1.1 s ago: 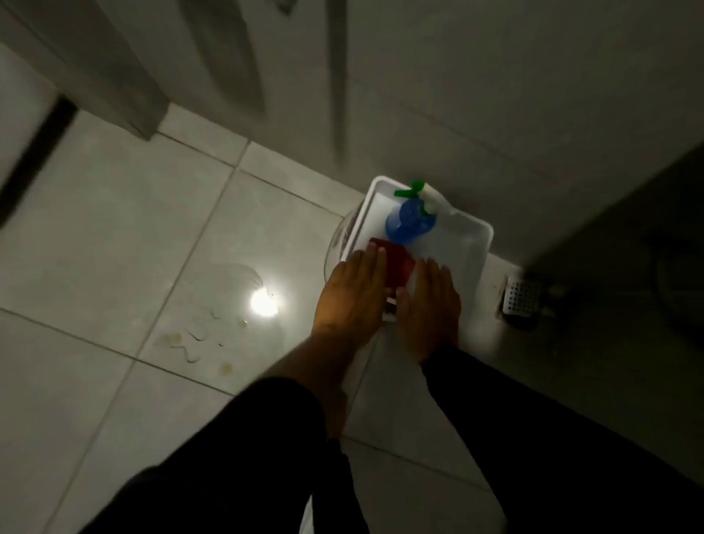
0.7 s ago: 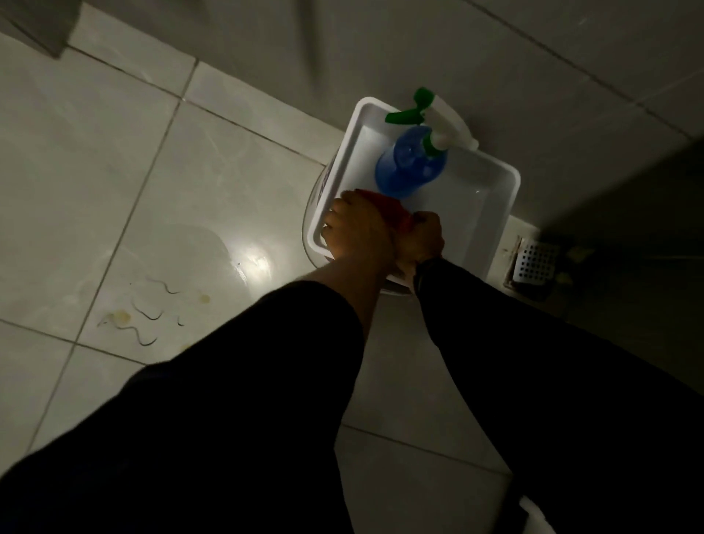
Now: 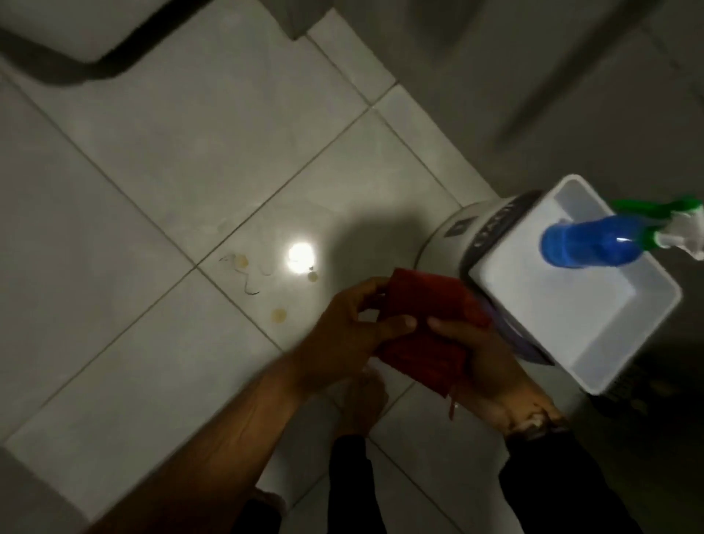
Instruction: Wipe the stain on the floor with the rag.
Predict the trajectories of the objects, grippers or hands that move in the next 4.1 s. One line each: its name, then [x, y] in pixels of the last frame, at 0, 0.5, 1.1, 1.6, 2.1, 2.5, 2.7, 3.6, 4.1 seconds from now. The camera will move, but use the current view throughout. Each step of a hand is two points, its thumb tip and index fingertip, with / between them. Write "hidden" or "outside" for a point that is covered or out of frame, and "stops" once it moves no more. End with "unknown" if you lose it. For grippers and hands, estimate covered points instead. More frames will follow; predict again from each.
red rag: [429, 328] [253, 218] [257, 309] [280, 323] [291, 281] [300, 264] [320, 272] [282, 232] [239, 277]
left hand: [400, 314]/[395, 280] [213, 309]/[193, 292] stops
right hand: [408, 320]/[388, 300] [256, 235]/[253, 208] [255, 319]/[249, 292] [275, 325]/[270, 295] [288, 289]/[297, 260] [296, 271]/[307, 243] [315, 278]/[326, 251] [279, 250]/[285, 221] [238, 284]/[233, 256]

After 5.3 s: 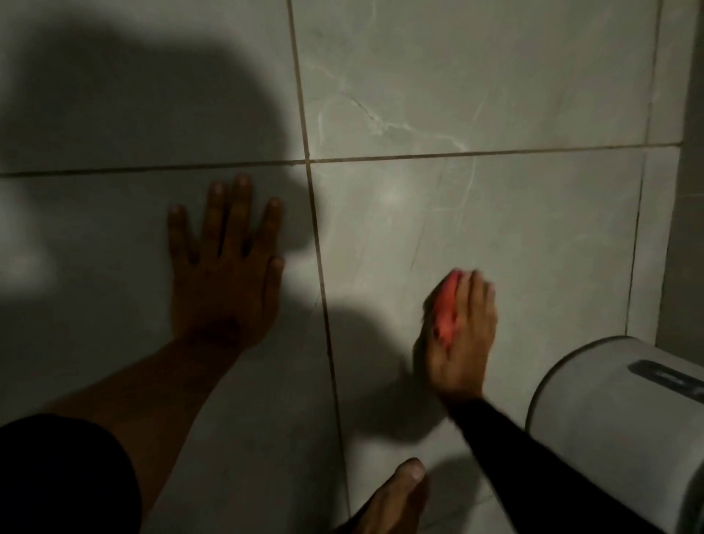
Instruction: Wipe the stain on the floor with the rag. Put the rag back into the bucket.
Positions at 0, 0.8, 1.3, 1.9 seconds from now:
red rag: [449, 306] [520, 448] outside outside
left hand: [273, 260]/[265, 200] [396, 359]/[363, 304] outside outside
right hand: [432, 314]/[458, 277] [516, 448]/[510, 402] outside outside

